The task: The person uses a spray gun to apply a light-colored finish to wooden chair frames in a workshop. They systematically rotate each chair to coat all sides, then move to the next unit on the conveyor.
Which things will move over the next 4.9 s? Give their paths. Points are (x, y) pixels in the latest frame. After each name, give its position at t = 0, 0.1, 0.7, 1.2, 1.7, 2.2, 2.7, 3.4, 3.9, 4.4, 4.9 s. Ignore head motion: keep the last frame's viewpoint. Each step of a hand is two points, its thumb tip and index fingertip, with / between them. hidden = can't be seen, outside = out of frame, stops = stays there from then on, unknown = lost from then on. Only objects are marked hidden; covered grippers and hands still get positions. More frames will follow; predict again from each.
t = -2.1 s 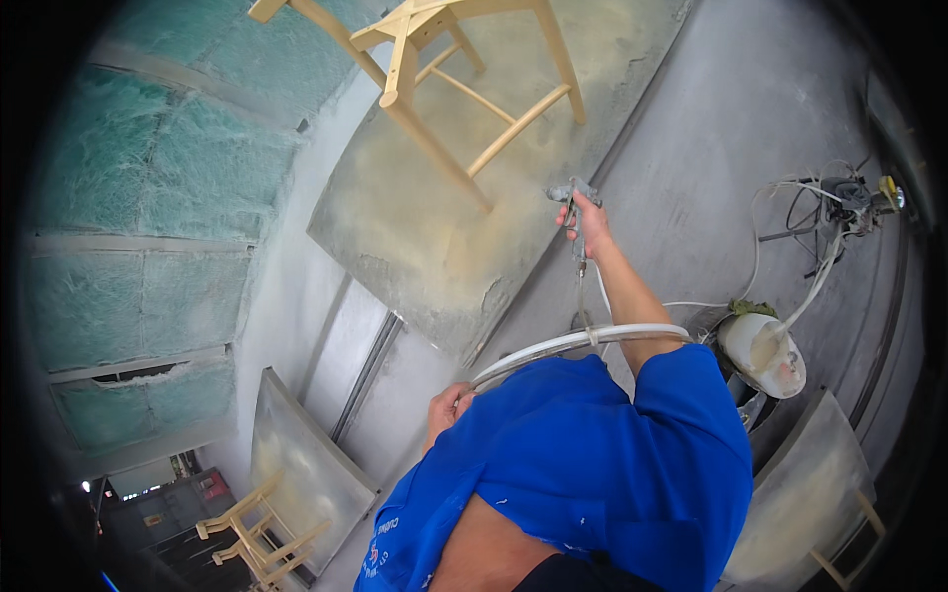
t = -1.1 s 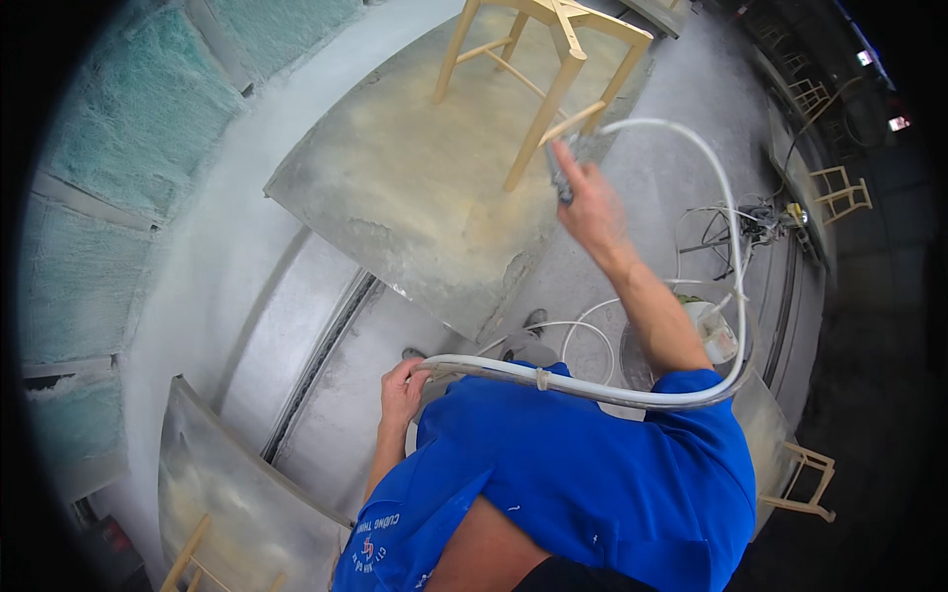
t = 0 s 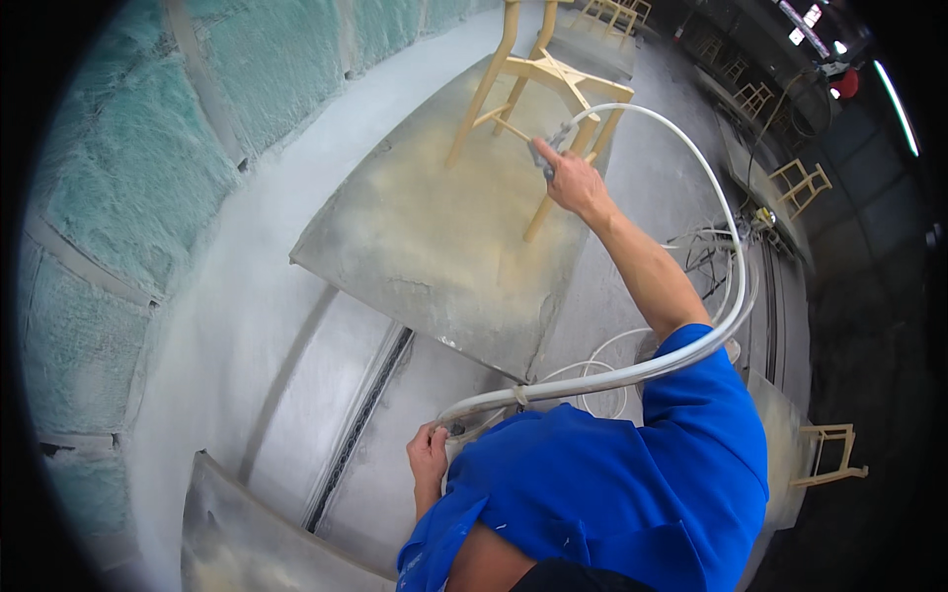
metal spray gun: (545, 157) (538, 149) (524, 74) (463, 159) (444, 191) (552, 0) outside outside (627, 20) (651, 22) (658, 47)
white spray hose: (521, 395) (532, 376) (571, 344) (575, 330) (530, 308) (697, 255) (706, 214) (734, 186) (708, 172) (711, 164) (704, 175)
left hand: (443, 429)/(441, 425) (448, 431)/(445, 428) (476, 427)/(472, 423) (552, 428)/(541, 426) (541, 436)/(533, 438) (568, 365)/(564, 360) (614, 338)/(610, 331) (649, 267)/(643, 253) (631, 272)/(628, 259) (636, 261)/(635, 250) (649, 240)/(645, 229)
right hand: (555, 174)/(539, 138) (551, 168)/(530, 133) (532, 99)/(510, 64) (476, 164)/(461, 156) (458, 193)/(440, 192) (564, 15)/outside outside outside/(658, 2) (630, 27)/(612, 14) (653, 28)/(635, 10) (657, 37)/(653, 40)

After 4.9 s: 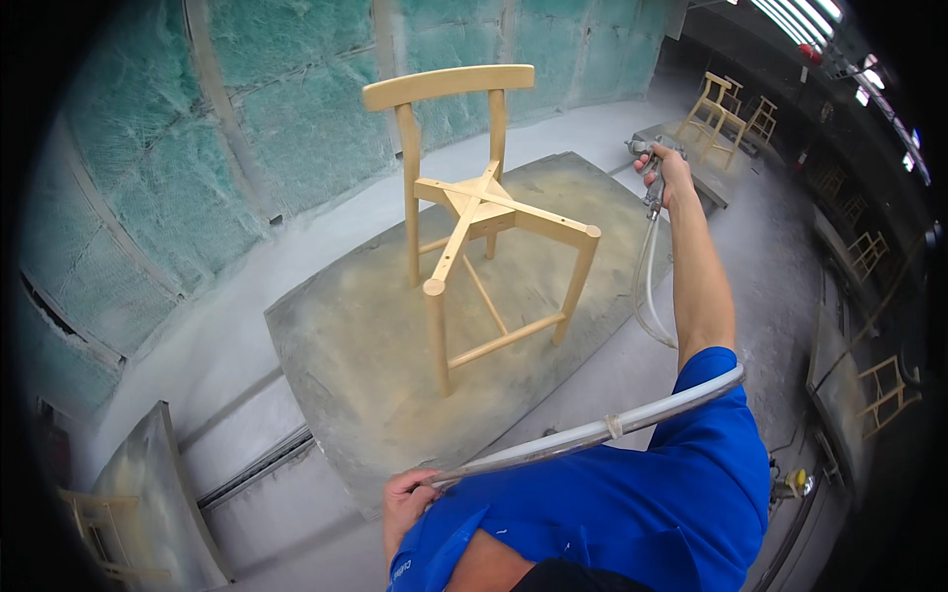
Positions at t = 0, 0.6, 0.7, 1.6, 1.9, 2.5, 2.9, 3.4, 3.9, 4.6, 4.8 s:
metal spray gun: (653, 160) (595, 122) (590, 119) (637, 139) (730, 237) (590, 334) (527, 304) (613, 335) (583, 377) (557, 408) (563, 404)
white spray hose: (613, 426) (693, 321) (707, 340) (745, 376) (771, 372) (744, 393) (717, 418) (721, 428) (672, 441) (625, 535) (601, 567)
left hand: (437, 489)/(441, 473) (568, 453)/(568, 438) (574, 458)/(573, 443) (586, 481)/(583, 469) (606, 476)/(595, 461) (593, 479)/(581, 465) (561, 505)/(550, 493) (556, 505)/(544, 493) (572, 497)/(558, 489) (441, 563)/(440, 552) (404, 587)/(405, 575)
right hand: (652, 142)/(645, 149) (594, 110)/(584, 119) (580, 110)/(573, 119) (640, 154)/(614, 126) (739, 251)/(707, 226) (593, 346)/(574, 318) (538, 323)/(520, 289) (605, 345)/(602, 322) (580, 373)/(570, 376) (562, 425)/(555, 393) (564, 424)/(556, 390)

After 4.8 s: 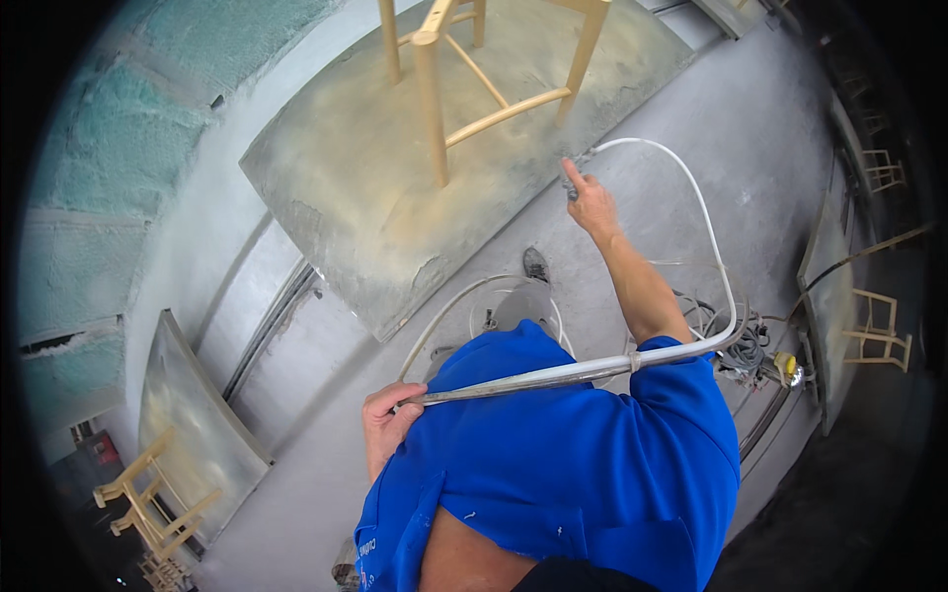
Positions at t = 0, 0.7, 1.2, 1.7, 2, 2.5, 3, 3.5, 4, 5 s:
metal spray gun: (570, 178) (488, 273) (426, 247) (377, 316) (343, 317) (405, 320) (416, 287) (429, 330) (415, 309) (426, 367)
white spray hose: (633, 361) (523, 326) (456, 273) (387, 364) (353, 366) (394, 362) (369, 369) (393, 334) (386, 315) (438, 405)
left hand: (424, 404)/(423, 388) (335, 422)/(334, 409) (306, 414)/(305, 402) (289, 498)/(289, 487) (287, 496)/(290, 485) (266, 441)/(270, 432) (300, 280)/(309, 276) (322, 172)/(333, 167) (354, 149)/(363, 145) (333, 309)/(335, 301)
right hand: (573, 201)/(562, 162) (485, 281)/(484, 267) (427, 259)/(422, 245) (378, 327)/(369, 310) (345, 331)/(339, 316) (404, 333)/(406, 326) (406, 296)/(417, 278) (418, 336)/(428, 319) (405, 317)/(418, 300) (416, 377)/(424, 364)

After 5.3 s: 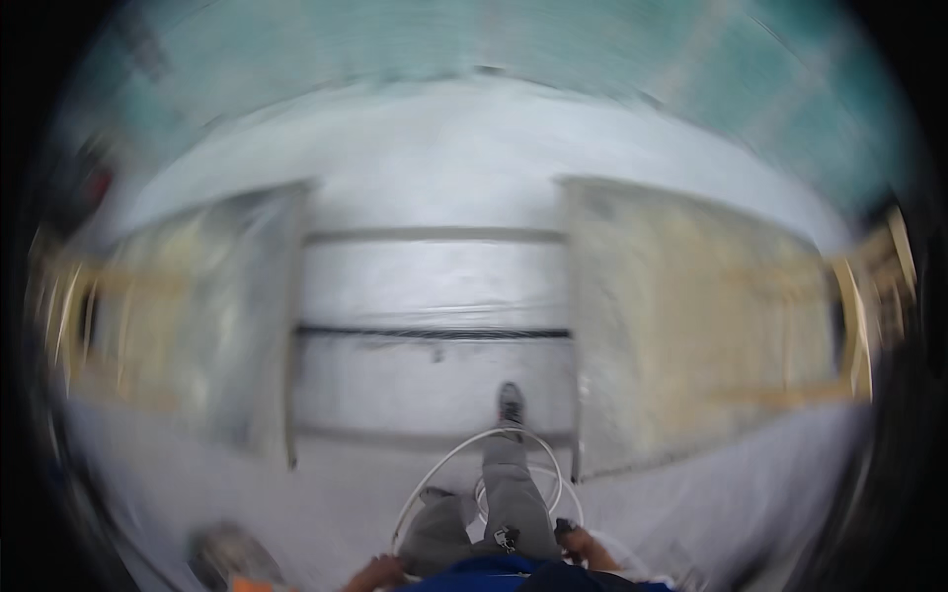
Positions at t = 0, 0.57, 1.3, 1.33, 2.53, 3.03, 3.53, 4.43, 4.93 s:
metal spray gun: (564, 530) (495, 464) (356, 419) (345, 416) (157, 410) (185, 495) (198, 567) (210, 580) (166, 507)
white spray hose: (481, 437) (430, 525) (331, 501) (327, 500) (208, 538) outside outside outside outside
light wooden chair frame: (96, 326) (96, 326) (96, 326) (96, 326) (96, 326) (86, 286) (97, 274) (84, 326) (79, 339)
left hand: (417, 573)/(410, 557) (409, 575)/(407, 572) (311, 562)/(315, 559) (306, 560)/(311, 557) (100, 435)/(93, 417) (85, 307)/(78, 287) (86, 195)/(89, 185) (78, 361)/(76, 344) (62, 351)/(60, 343)
right hand: (553, 538)/(552, 533) (454, 475)/(454, 471) (354, 418)/(360, 422) (342, 414)/(349, 418) (151, 421)/(158, 385) (180, 501)/(190, 484) (190, 564)/(207, 565) (201, 575)/(219, 579) (160, 508)/(172, 498)

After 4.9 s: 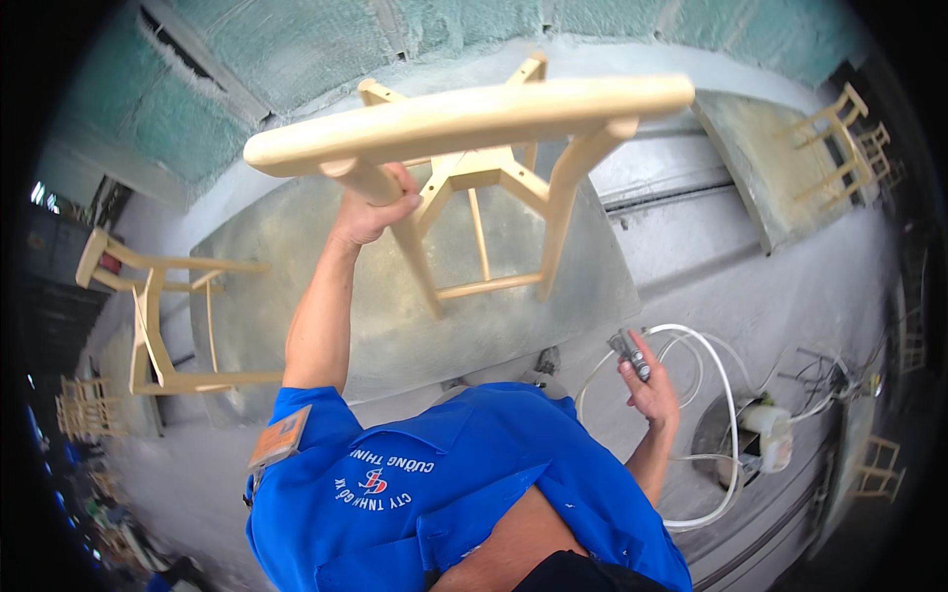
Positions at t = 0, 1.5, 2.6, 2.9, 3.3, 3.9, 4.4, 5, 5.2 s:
metal spray gun: (630, 354) (569, 305) (466, 192) (518, 200) (518, 197) (486, 180) (447, 163) (433, 120) (427, 122)
white spray hose: (735, 451) (695, 351) (566, 292) (581, 316) (555, 324) (592, 264) (518, 273) (427, 257) (420, 257)
light wooden chair frame: (471, 178) (433, 49) (427, 66) (430, 54) (434, 52) (431, 51) (435, 62) (428, 48) (430, 48)
left hand: (419, 203)/(408, 192) (410, 207)/(394, 206) (376, 112)/(360, 112) (371, 113)/(352, 111) (365, 98)/(357, 107) (363, 95)/(357, 105) (383, 112)/(367, 112) stops
right hand: (621, 365)/(632, 334) (562, 313)/(561, 289) (458, 196)/(468, 176) (507, 201)/(525, 185) (515, 193)/(514, 186) (476, 188)/(488, 155) (442, 163)/(454, 150) (445, 123)/(432, 115) (443, 130)/(431, 117)

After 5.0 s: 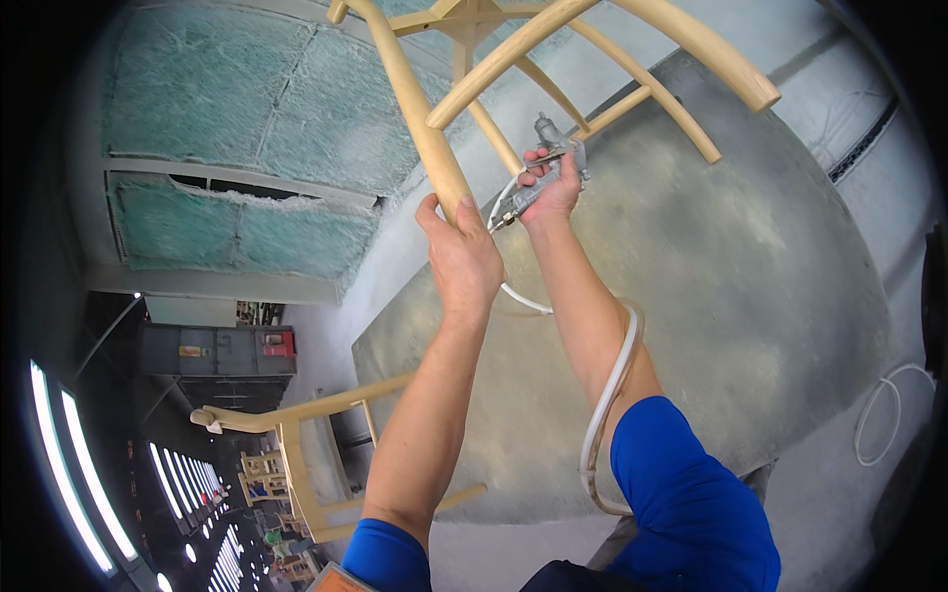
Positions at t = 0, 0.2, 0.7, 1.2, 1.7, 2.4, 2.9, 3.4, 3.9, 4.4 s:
metal spray gun: (554, 154) (547, 160) (651, 201) (638, 55) (765, 322) (545, 35) hidden hidden outside outside
white spray hose: (616, 377) (606, 379) (679, 419) (747, 311) (874, 458) (904, 310) hidden hidden (856, 60) outside
light wooden chair frame: (481, 52) (483, 50) (496, 49) (518, 45) (513, 24) (496, 6) outside outside stops
left hand: (461, 201)/(440, 204) (465, 201)/(443, 204) (461, 196)/(442, 196) (457, 193)/(437, 198) (476, 194)/(451, 193) (575, 244)/(529, 233) (587, 250)/(539, 240) (583, 261)/(535, 250) (596, 230)/(546, 223) (659, 238)/(603, 227)
right hand: (574, 151)/(548, 147) (577, 162)/(549, 150) (643, 191)/(647, 183) (629, 64)/(624, 59) (747, 339)/(762, 286) (541, 55)/(527, 4) unknown

